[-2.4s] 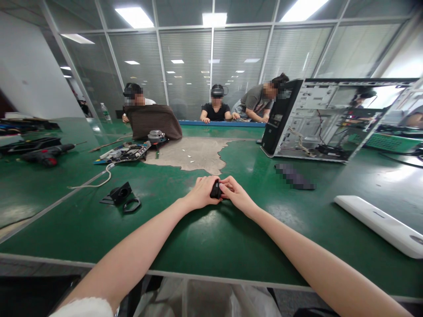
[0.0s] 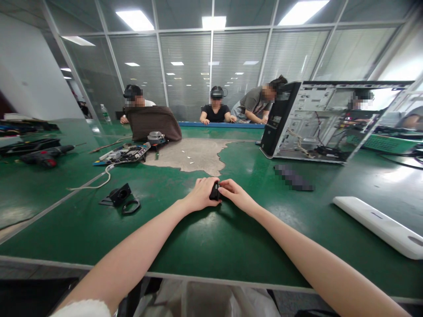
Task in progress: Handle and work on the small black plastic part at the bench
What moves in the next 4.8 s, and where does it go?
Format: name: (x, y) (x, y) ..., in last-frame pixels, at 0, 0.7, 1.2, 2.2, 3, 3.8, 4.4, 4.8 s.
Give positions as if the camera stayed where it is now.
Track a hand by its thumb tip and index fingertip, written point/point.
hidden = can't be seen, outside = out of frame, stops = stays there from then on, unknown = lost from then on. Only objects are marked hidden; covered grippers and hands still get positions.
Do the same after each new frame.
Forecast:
right hand: (220, 189)/(220, 186) (220, 189)/(220, 187) (220, 190)/(221, 186) (220, 195)/(221, 188) (220, 189)/(220, 187) (219, 190)/(221, 187) (219, 191)/(222, 187) (220, 197)/(221, 187)

